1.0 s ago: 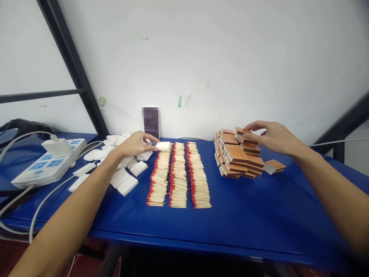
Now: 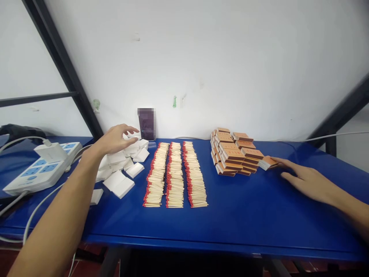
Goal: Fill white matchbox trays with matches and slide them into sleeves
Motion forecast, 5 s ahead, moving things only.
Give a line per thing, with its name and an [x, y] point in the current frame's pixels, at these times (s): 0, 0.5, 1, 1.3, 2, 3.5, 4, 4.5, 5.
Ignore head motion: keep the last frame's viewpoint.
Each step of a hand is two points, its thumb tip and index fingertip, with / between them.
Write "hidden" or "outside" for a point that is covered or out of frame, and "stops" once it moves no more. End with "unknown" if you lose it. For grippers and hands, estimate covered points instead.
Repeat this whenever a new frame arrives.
orange matchbox sleeve: [269, 162] [277, 164] [212, 157] [195, 156] [183, 145] [185, 152] [189, 147] stops
white matchbox tray: [263, 165] [239, 162] [202, 157] [183, 156] [174, 144] [174, 153] [176, 154] [175, 153] [169, 141]
left hand: [139, 138]/[139, 134] [149, 139]/[151, 140] [185, 162]/[193, 140] [190, 164]/[197, 146] [177, 145]/[178, 145] [170, 156]/[174, 151] [170, 156]/[173, 151] [170, 154]/[173, 149] [163, 144]/[166, 138]
right hand: [281, 169]/[271, 159] [280, 169]/[278, 157] [209, 166]/[206, 149] [194, 164]/[190, 148] [184, 148]/[180, 138] [188, 156]/[187, 152] [193, 149]/[193, 148] [193, 151]/[190, 151] [191, 149]/[186, 145]

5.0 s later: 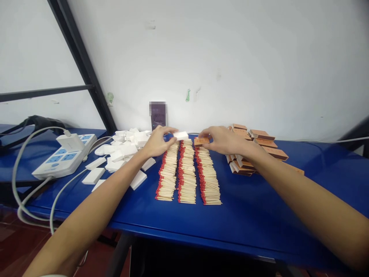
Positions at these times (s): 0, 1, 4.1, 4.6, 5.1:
orange matchbox sleeve: [202, 142] [274, 130] [271, 140] stops
right hand: [204, 144]/[198, 140] [275, 133]/[274, 131] [302, 132]/[295, 127] [298, 134]/[291, 130] [298, 134]/[290, 131]

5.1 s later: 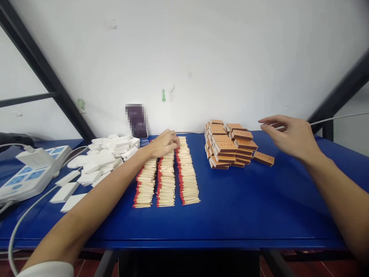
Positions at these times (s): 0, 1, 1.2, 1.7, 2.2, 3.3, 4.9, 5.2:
orange matchbox sleeve: [264, 158] [264, 158] [263, 158] [263, 139] [181, 149] [179, 130] [189, 123] [199, 92]
white matchbox tray: hidden hidden hidden [250, 139] [179, 142] hidden hidden [181, 139]
left hand: [182, 148]/[184, 141] [177, 148]/[186, 150] [176, 143]/[184, 145] [148, 129]/[155, 134] [147, 140]/[153, 142] [177, 131]/[183, 130] unknown

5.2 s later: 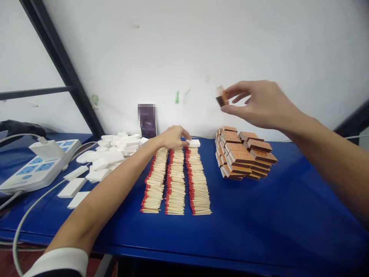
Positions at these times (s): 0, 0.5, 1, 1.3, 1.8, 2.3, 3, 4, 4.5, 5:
orange matchbox sleeve: [222, 96] [308, 160] [300, 183] stops
white matchbox tray: [194, 143] [158, 149] [186, 253] [215, 246] [236, 232] [203, 247] stops
left hand: [191, 143]/[191, 140] [150, 152]/[160, 146] [176, 263]/[191, 255] [212, 235]/[216, 251] [190, 261]/[175, 276] [188, 262]/[189, 268] [183, 250]/[194, 231] [186, 260]/[189, 233] [187, 262]/[190, 234] [189, 263]/[191, 235]
right hand: [224, 108]/[220, 101] [305, 165]/[306, 161] [302, 202]/[295, 185] [229, 252]/[210, 245] [246, 239]/[224, 221] [218, 218]/[212, 221] [219, 209]/[221, 216] [213, 219]/[211, 224] [212, 221]/[213, 228] [208, 221]/[208, 227]

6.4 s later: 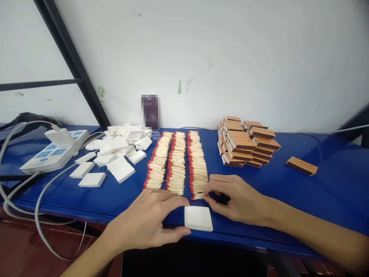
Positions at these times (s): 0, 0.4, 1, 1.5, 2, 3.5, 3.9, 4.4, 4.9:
left hand: [183, 230]/[188, 209] [183, 231]/[188, 208] [184, 232]/[188, 210] [186, 231]/[191, 204] [184, 232]/[185, 212] [185, 233]/[188, 206] [186, 231]/[190, 201] stops
right hand: [208, 196]/[207, 202] [209, 200]/[208, 207] [207, 199]/[206, 205] [205, 199]/[204, 205] [206, 201]/[204, 208] [216, 195]/[222, 201] [222, 199]/[224, 197] [219, 198]/[227, 201] [216, 191]/[219, 195]

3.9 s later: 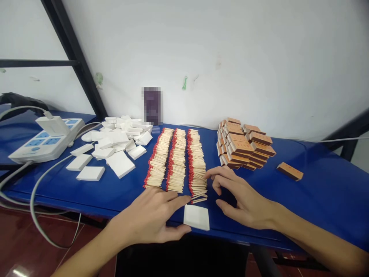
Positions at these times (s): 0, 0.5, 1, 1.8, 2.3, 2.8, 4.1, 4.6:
white matchbox tray: [197, 217] [197, 217] [197, 217] [197, 217] [197, 217] [198, 225] stops
left hand: [185, 229]/[190, 201] [186, 229]/[189, 203] [183, 226]/[189, 203] [185, 231]/[190, 207] [185, 230]/[190, 206] [185, 239]/[191, 212] [183, 239]/[190, 204] [186, 237]/[193, 204]
right hand: [220, 201]/[223, 200] [217, 200]/[225, 204] [215, 193]/[218, 197] [210, 194]/[208, 197] [211, 196]/[211, 200] [209, 201]/[207, 203] [207, 200]/[208, 203] [208, 201]/[206, 207]

